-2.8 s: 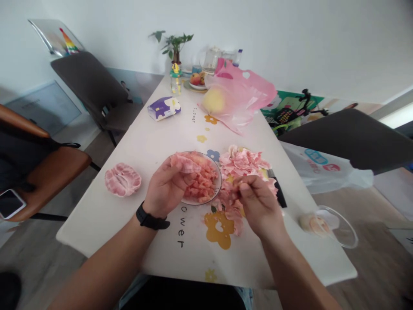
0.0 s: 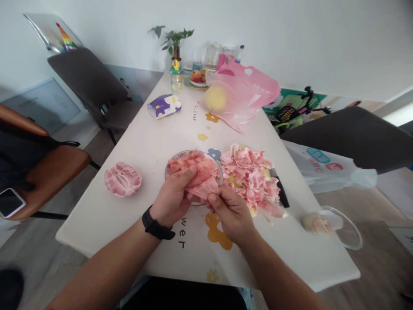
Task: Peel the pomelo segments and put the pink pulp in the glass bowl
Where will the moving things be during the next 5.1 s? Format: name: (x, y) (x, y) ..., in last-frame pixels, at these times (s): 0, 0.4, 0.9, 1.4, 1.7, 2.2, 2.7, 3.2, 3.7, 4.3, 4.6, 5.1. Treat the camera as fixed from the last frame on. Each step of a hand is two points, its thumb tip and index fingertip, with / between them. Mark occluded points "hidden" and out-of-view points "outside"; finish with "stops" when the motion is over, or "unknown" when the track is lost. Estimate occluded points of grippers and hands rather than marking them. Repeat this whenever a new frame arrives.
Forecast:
pink pomelo segment: (200, 183) (197, 180) (186, 167) (197, 176) (200, 186) (207, 191) (210, 195) (209, 192) (209, 191) (208, 189) (201, 179) (200, 180)
pale pink pomelo membrane strip: (208, 189) (203, 191) (184, 228) (270, 198) (264, 198) hidden hidden hidden hidden hidden hidden hidden
left hand: (198, 164)/(197, 177) (196, 165)/(189, 177) (185, 159)/(179, 170) (207, 178)/(201, 169) (209, 187)/(209, 176) (216, 196)/(218, 185) (216, 198)/(219, 190) (216, 197)/(217, 187) (215, 195)/(216, 187) (214, 193)/(215, 185) (204, 181)/(203, 172) (205, 181)/(203, 171)
right hand: (210, 193)/(210, 207) (206, 199)/(207, 212) (206, 229)/(198, 236) (279, 200)/(268, 201) (263, 191)/(275, 205) (217, 193)/(213, 196) (221, 198)/(222, 205) (220, 192)/(219, 196) (220, 195)/(221, 202) (230, 190)/(227, 197) (249, 180)/(246, 187) (229, 180)/(223, 173)

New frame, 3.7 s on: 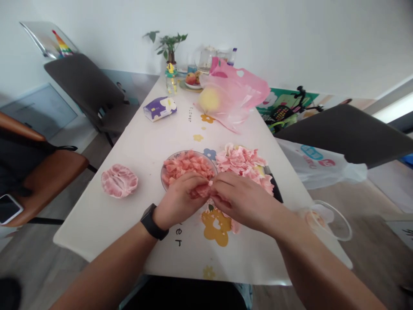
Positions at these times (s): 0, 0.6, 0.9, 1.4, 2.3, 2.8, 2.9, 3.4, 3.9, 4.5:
pink pomelo segment: (203, 189) (202, 187) (195, 177) (194, 178) (198, 182) (200, 183) (197, 182) (199, 184) (202, 188) (212, 192)
left hand: (209, 193)/(210, 185) (208, 190)/(209, 182) (198, 179)/(197, 171) (199, 179)/(197, 170) (205, 185)/(205, 178) (205, 186)/(204, 178) (203, 186)/(203, 177) (204, 187)/(205, 179) (210, 192)/(210, 183) (211, 200)/(218, 194)
right hand: (213, 192)/(214, 199) (222, 187)/(220, 193) (242, 177)/(239, 184) (221, 177)/(216, 171) (211, 178)/(213, 188) (214, 174)/(213, 181) (221, 172)/(227, 181) (219, 184)/(216, 182) (214, 182)/(213, 190) (219, 167)/(222, 174)

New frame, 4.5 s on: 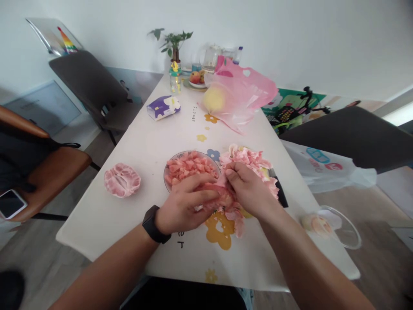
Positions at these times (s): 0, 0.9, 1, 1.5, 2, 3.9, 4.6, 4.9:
pink pomelo segment: (216, 195) (193, 180) (186, 177) (185, 173) (188, 177) hidden (189, 172) (187, 170)
thin pink pomelo membrane piece: (223, 179) (202, 190) (191, 204) (258, 184) (259, 187) hidden hidden hidden
left hand: (216, 204)/(223, 198) (196, 165)/(192, 178) (192, 161)/(186, 175) (188, 160)/(190, 166) (192, 162)/(193, 171) unknown
right hand: (224, 169)/(227, 177) (205, 195)/(201, 203) (199, 206)/(195, 212) (258, 191)/(264, 203) (256, 194)/(264, 208) (215, 156)/(213, 151) (196, 168)/(188, 172) (204, 155)/(203, 155)

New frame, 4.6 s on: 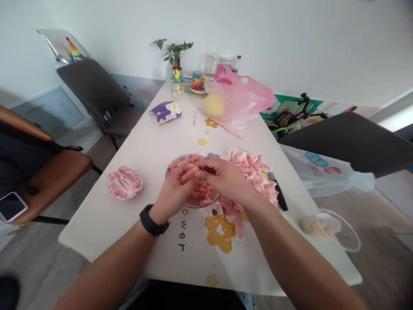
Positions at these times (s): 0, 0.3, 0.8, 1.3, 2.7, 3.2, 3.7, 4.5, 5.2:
pink pomelo segment: (190, 174) (188, 172) (185, 169) (193, 170) (209, 174) (218, 174) (206, 176) (187, 180) (194, 178)
left hand: (199, 176)/(196, 174) (197, 173)/(193, 171) (187, 170)/(188, 167) (194, 171)/(195, 165) (193, 171)/(188, 171) (190, 167)/(189, 169) (185, 166)/(183, 168) (187, 166)/(183, 168) (198, 174)/(193, 173)
right hand: (197, 171)/(189, 174) (204, 158)/(203, 158) (200, 165)/(196, 162) (198, 169)/(191, 170) (208, 170)/(210, 173) (218, 166)/(225, 174) unknown

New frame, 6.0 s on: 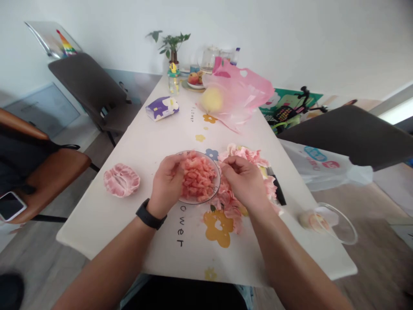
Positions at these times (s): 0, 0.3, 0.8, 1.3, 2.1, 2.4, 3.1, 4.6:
left hand: (183, 164)/(187, 159) (187, 171)/(190, 170) (201, 175)/(203, 161) (206, 176)/(203, 158) (206, 175)/(208, 160) (237, 198)/(236, 179) (197, 164)/(193, 162) (203, 178)/(200, 166)
right hand: (222, 166)/(222, 169) (231, 168)/(231, 171) (237, 172)/(238, 175) (242, 176)/(244, 180) (253, 170)/(253, 176) (244, 168)/(246, 177) (264, 173)/(263, 179) (212, 174)/(206, 172)

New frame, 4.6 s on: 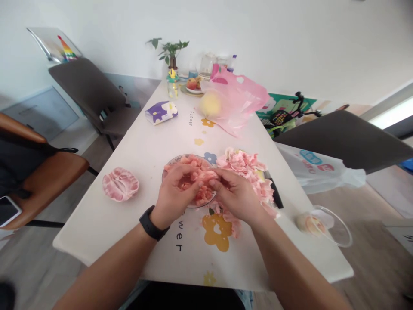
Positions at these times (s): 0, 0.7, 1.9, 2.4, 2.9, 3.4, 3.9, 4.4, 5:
pink pomelo segment: (206, 177) (206, 179) (210, 184) (218, 184) (210, 183) (205, 187) (202, 190) (200, 189) (220, 181)
left hand: (201, 182)/(198, 170) (198, 177)/(199, 174) (196, 181)/(202, 180) (184, 171)/(188, 167) (201, 181)/(204, 172) (200, 181)/(203, 186) (195, 180)/(197, 187) (192, 180)/(195, 188) (187, 174)/(190, 183)
right hand: (210, 178)/(205, 176) (211, 179)/(214, 189) (205, 181)/(211, 187) (218, 175)/(216, 176) (210, 180)/(205, 175) (207, 179)/(204, 184) (206, 178)/(202, 184) (204, 176)/(204, 190) (225, 167)/(222, 173)

